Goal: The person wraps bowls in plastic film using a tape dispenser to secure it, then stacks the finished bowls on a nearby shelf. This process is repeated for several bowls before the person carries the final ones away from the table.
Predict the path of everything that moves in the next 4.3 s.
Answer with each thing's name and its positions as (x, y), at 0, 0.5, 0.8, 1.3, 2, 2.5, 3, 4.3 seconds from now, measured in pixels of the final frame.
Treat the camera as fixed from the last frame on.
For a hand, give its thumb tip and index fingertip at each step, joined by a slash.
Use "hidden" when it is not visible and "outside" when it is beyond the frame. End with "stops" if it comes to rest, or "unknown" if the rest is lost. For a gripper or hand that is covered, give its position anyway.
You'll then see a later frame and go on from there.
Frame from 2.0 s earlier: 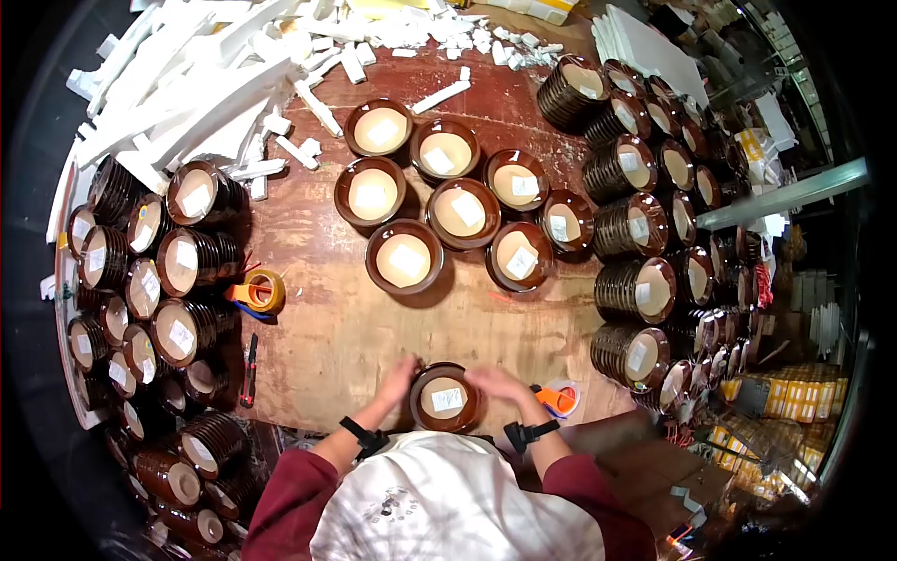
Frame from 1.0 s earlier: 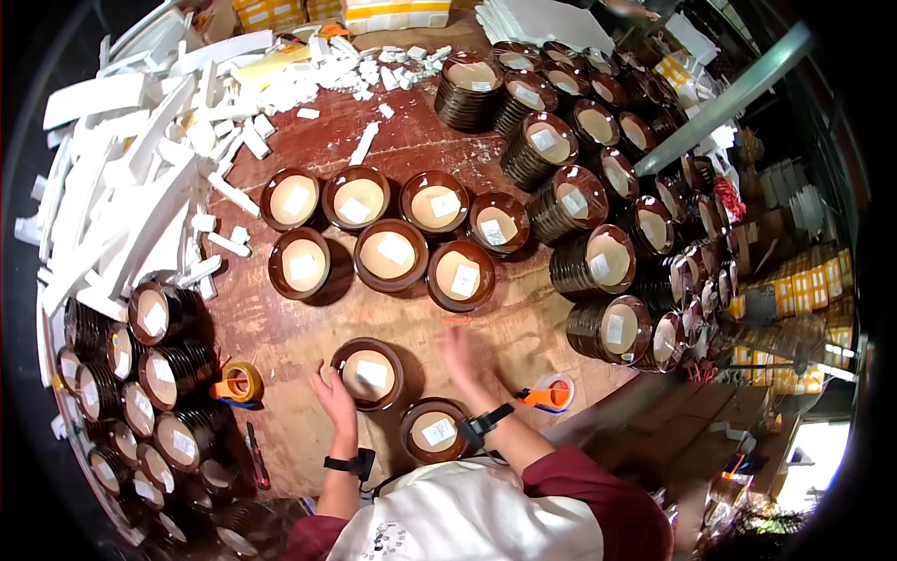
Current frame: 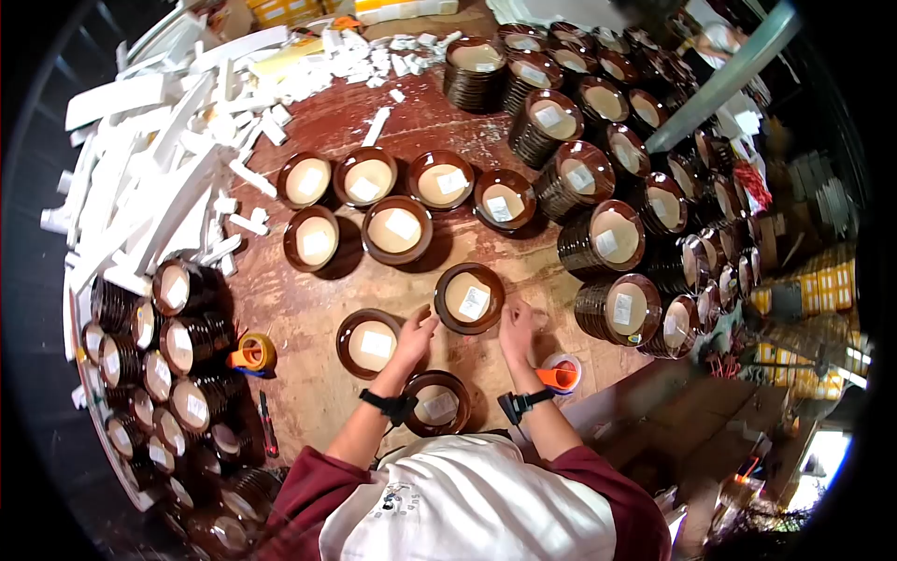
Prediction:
stack of brown glazed bowls: (370, 344) (363, 344) (344, 331) stops
blue and orange clear-tape dispenser: (558, 374) (558, 374) (558, 374) (558, 374) (485, 433) (455, 441) (463, 434) (511, 398)
left hand: (435, 315)/(431, 307) (336, 345)/(335, 332) (315, 332)/(316, 323) (350, 411)/(355, 409) (434, 461)/(438, 443) (408, 442)/(408, 442) (374, 400)/(375, 402) (396, 401)/(398, 403)
right hand: (508, 306)/(516, 302) (378, 331)/(379, 323) (353, 321)/(351, 317) (547, 398)/(559, 388) (512, 461)/(498, 446) (466, 472)/(466, 454) (435, 466)/(462, 453) (512, 416)/(521, 406)

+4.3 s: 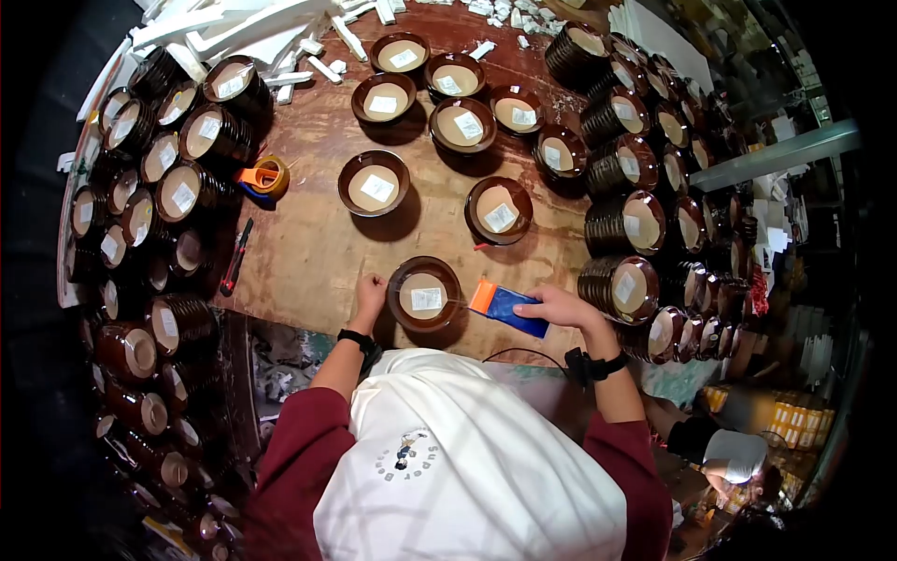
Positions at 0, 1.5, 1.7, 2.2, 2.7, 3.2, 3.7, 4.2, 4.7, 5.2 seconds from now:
blue and orange clear-tape dispenser: (509, 307) (505, 312) (504, 325) (504, 313) (520, 317) (493, 312) (481, 301) (482, 311) (482, 308) (488, 313)
left hand: (382, 281)/(383, 284) (386, 270)/(402, 286) (390, 267)/(390, 268) (464, 327)/(473, 279) (462, 318)/(472, 282) (461, 321)/(474, 285) stops
right hand: (517, 309)/(521, 312) (514, 318)/(513, 323) (513, 330)/(513, 326) (512, 318)/(510, 312) (529, 321)/(521, 310) (497, 312)/(501, 312) (486, 302)/(488, 304) (448, 292)/(449, 288) (441, 303)/(457, 273) (435, 293)/(446, 278)

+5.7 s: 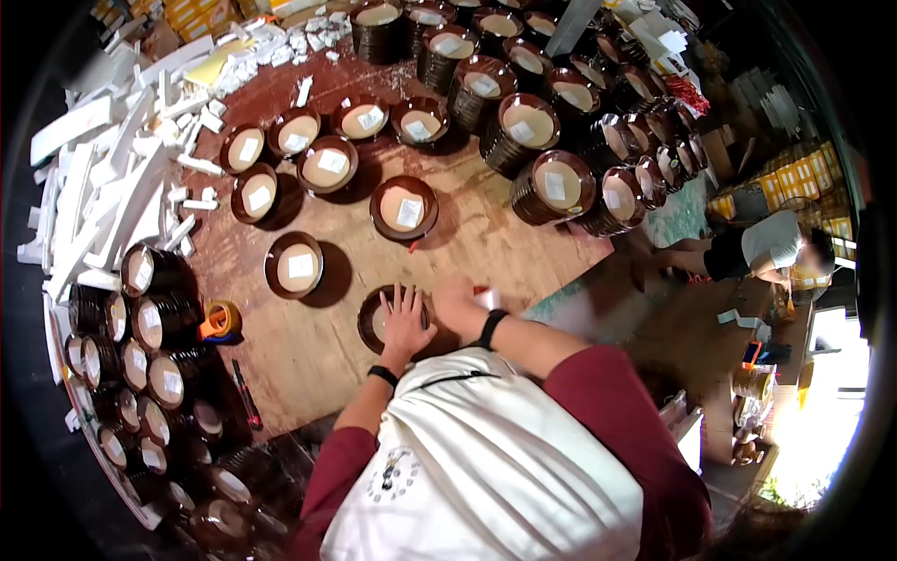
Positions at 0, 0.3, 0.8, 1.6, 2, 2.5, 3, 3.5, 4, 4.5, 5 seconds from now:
blue and orange clear-tape dispenser: (481, 297) (495, 279) (522, 328) (535, 323) (466, 314) (392, 343) (389, 331) (398, 327) (426, 315) (457, 297) (452, 294)
left hand: (436, 325)/(419, 290) (438, 328)/(437, 303) (437, 312)/(430, 312) (393, 285)/(392, 284) (348, 320)/(351, 320) (349, 349)/(361, 350) (327, 345)/(331, 349) (356, 336)/(360, 340) (349, 327)/(355, 329) (418, 352)/(386, 313) (414, 336)/(391, 300)
right hand: (442, 297)/(441, 296) (495, 273)/(507, 279) (527, 323)/(537, 337) (542, 317)/(552, 333) (475, 309)/(480, 312) (397, 338)/(405, 331) (379, 329)/(415, 314) (385, 320)/(426, 311) (420, 309)/(451, 306) (459, 293)/(472, 295) (453, 281)/(453, 292)

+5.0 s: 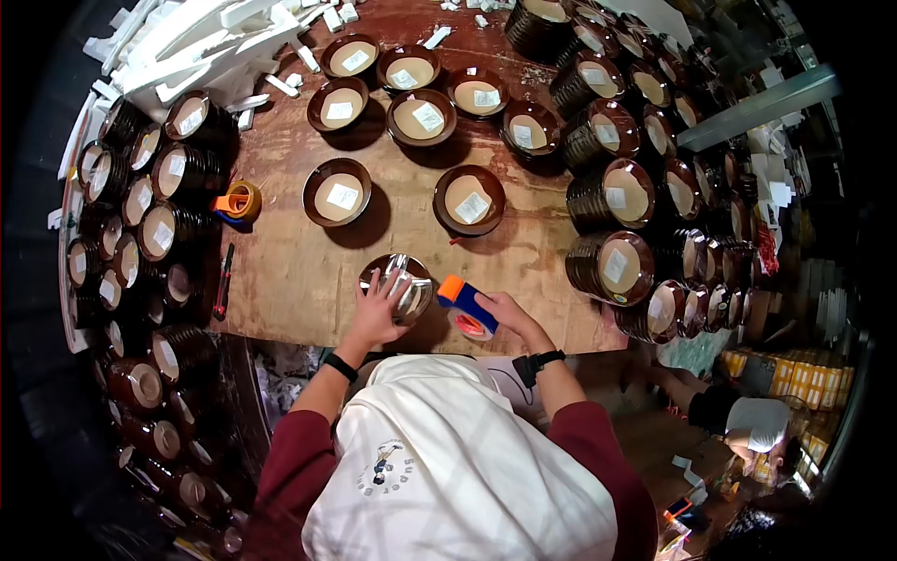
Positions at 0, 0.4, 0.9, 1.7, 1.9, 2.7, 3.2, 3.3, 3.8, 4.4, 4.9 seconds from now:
stack of brown glazed bowls: (397, 289) (404, 274) (409, 262) (427, 262) (404, 251) (413, 259) (417, 263) (419, 263) (417, 263) (420, 266) (406, 241)
blue and orange clear-tape dispenser: (468, 307) (461, 308) (448, 319) (453, 317) (446, 320) (453, 336) (427, 343) (425, 345) (427, 355) (370, 340) (440, 346)
left hand: (411, 326)/(410, 280) (422, 295)/(412, 268) (422, 254)/(408, 239) (434, 278)/(434, 248) (417, 240)/(402, 216) (401, 227)/(375, 232) (403, 230)/(381, 233) (404, 230)/(383, 232) (403, 227)/(383, 231) (401, 232)/(379, 238) (382, 212)/(365, 227)
right hand: (476, 296)/(469, 305) (477, 287)/(459, 294) (466, 301)/(452, 315) (473, 298)/(454, 309) (464, 305)/(447, 318) (468, 319)/(452, 333) (442, 325)/(426, 337) (442, 326)/(425, 339) (448, 339)/(430, 355) (382, 327)/(380, 328) (448, 329)/(440, 348)

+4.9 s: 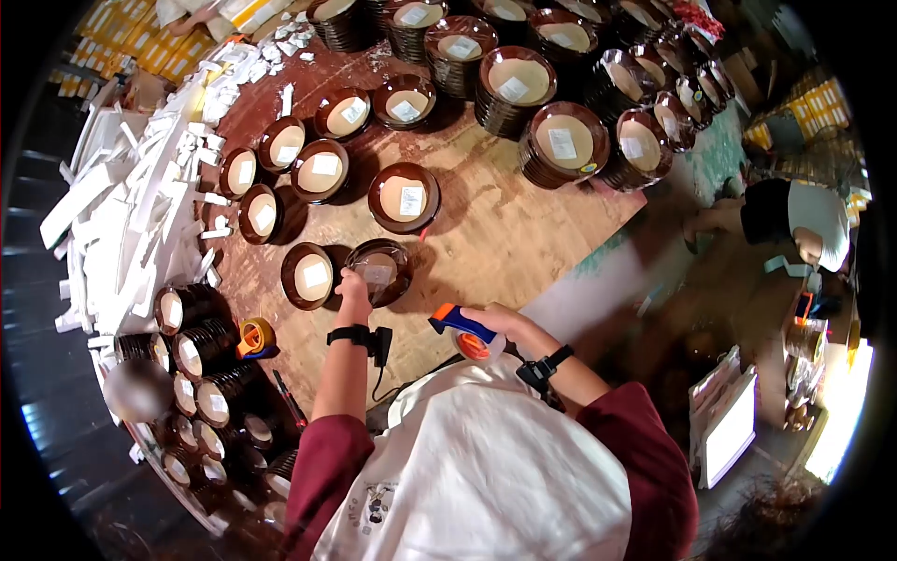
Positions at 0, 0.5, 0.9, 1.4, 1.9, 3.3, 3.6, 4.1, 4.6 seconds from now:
stack of brown glazed bowls: (378, 271) (381, 266) (385, 267) (385, 266) (414, 285) (484, 208) stops
blue and orange clear-tape dispenser: (467, 331) (480, 323) (493, 319) (500, 320) (516, 320) (461, 309) (457, 315) (381, 312) (341, 305)
left hand: (344, 265)/(347, 284) (393, 267)/(348, 245) (409, 262)/(373, 237) (385, 262)/(378, 231) (390, 298)/(390, 261) (303, 292)/(295, 291) (296, 301)/(284, 300) (283, 290)/(276, 289) (276, 265)/(285, 261)
right hand: (461, 313)/(471, 331) (480, 304)/(477, 310) (497, 300)/(492, 308) (505, 300)/(504, 315) (527, 303)/(524, 325) (462, 295)/(470, 308) (458, 298)/(465, 312) (365, 299)/(388, 310) (320, 298)/(341, 303)

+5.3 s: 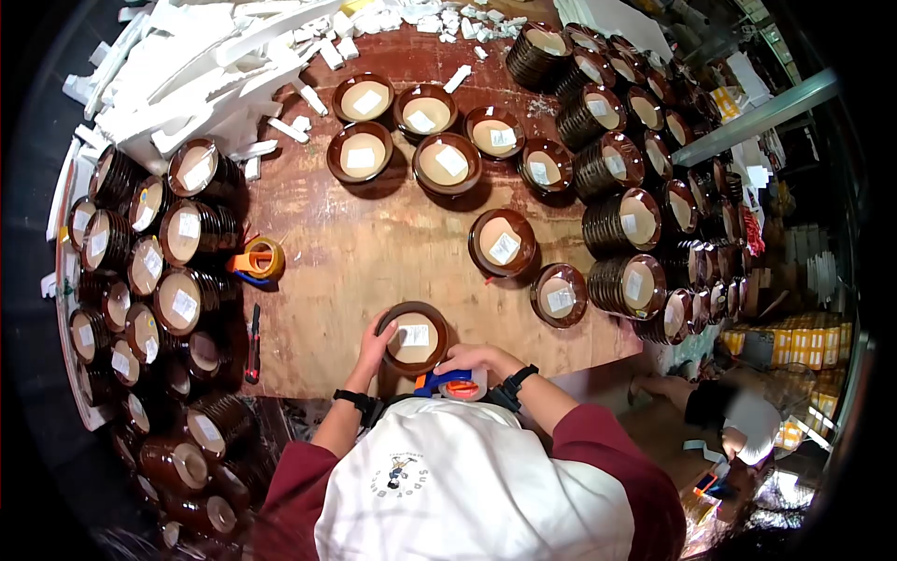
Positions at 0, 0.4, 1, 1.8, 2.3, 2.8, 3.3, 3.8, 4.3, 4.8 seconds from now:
blue and orange clear-tape dispenser: (450, 383) (456, 393) (415, 401) (417, 361) (457, 347) (473, 343) (474, 344) (477, 337) (497, 340) (487, 341)
left hand: (395, 322)/(391, 311) (384, 356)/(395, 361) (369, 387)/(383, 386) (360, 329)/(361, 333) (382, 330)/(384, 336) (377, 332)/(371, 332) (421, 356)/(400, 318) (444, 371)/(423, 312) unknown
right hand: (437, 371)/(448, 372) (459, 400)/(449, 380) (424, 409)/(409, 380) (410, 366)/(434, 347) (458, 349)/(467, 336) (475, 346)/(474, 333) (477, 346)/(473, 334) (480, 340)/(472, 327) (503, 344)/(495, 329) (484, 341)/(493, 337)

